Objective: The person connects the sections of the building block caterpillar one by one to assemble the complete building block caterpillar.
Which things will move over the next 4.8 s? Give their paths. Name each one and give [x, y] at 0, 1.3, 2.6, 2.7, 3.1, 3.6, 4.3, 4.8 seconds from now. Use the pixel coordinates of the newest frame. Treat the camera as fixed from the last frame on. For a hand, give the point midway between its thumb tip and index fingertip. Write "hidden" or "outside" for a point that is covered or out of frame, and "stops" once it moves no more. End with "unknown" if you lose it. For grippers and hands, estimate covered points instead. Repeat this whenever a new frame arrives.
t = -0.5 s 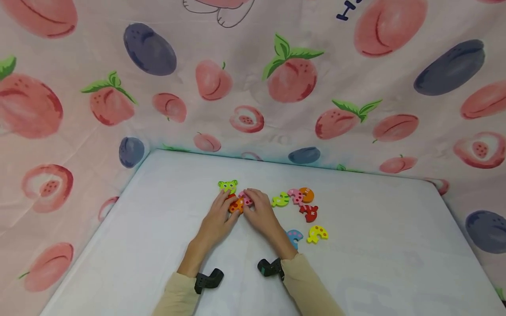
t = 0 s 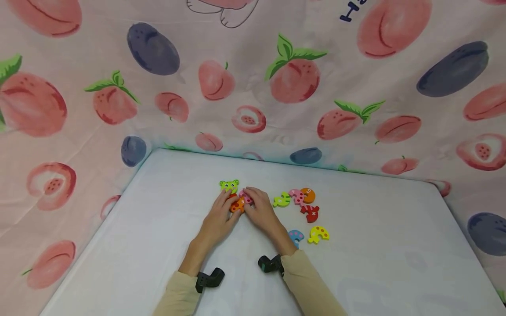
right hand: [245, 195] [278, 198] [275, 208] [275, 209] [278, 206] stops

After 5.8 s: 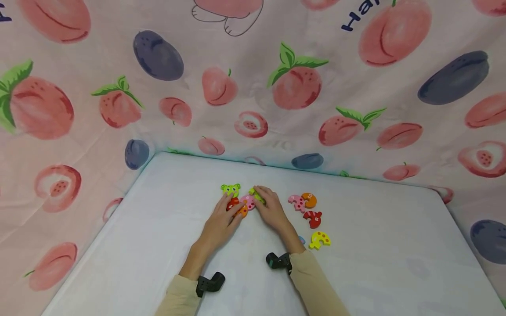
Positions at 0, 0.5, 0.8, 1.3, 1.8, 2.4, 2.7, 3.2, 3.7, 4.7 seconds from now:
right hand: [255, 192] [255, 192] [254, 193] [250, 196] [255, 201] [280, 215] [294, 213] [309, 213] [312, 215] [292, 233]

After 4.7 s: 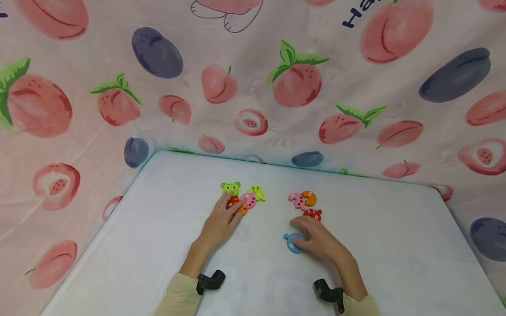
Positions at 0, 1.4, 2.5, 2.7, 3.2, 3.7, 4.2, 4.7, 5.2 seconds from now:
blue caterpillar block: [294, 241] [302, 220] [299, 213] [297, 215] [281, 212] [268, 202] [268, 204] [268, 203] [268, 200]
right hand: [292, 232] [295, 216] [295, 212] [294, 213] [278, 210] [265, 201] [265, 202] [264, 201] [265, 197]

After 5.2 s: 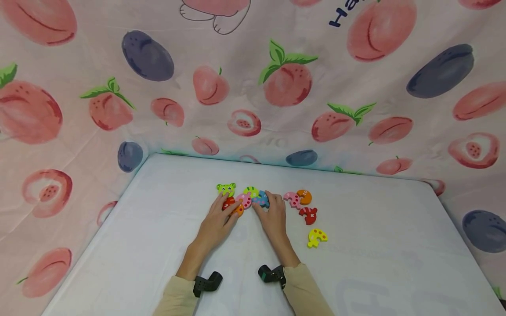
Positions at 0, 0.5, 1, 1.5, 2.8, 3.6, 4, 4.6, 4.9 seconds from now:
right hand: [260, 197] [260, 198] [260, 199] [260, 200] [261, 201] [262, 201] [269, 199] [292, 197] [304, 199]

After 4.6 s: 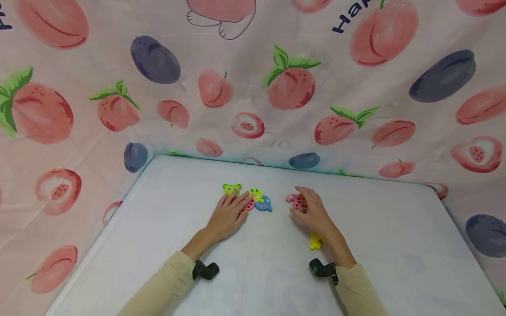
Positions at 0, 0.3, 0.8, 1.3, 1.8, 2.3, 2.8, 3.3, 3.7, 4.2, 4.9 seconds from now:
yellow spotted caterpillar block: [316, 241] [316, 241] [316, 241] [319, 241] [316, 243] [310, 240] [307, 244] [301, 241] [298, 233] [286, 218] [274, 209]
right hand: [294, 198] [307, 201] [316, 214] [315, 240] [315, 243] [309, 243] [305, 245] [295, 242] [294, 233] [283, 217] [270, 209]

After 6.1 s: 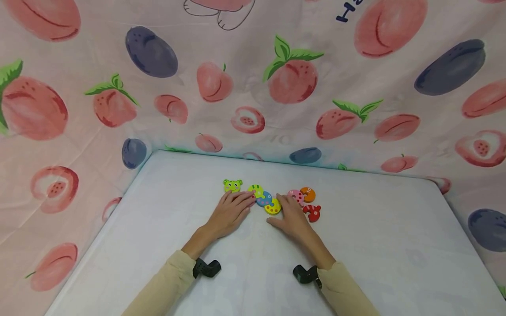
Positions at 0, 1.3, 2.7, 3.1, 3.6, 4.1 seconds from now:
right hand: [273, 207] [308, 214] [308, 213] unknown

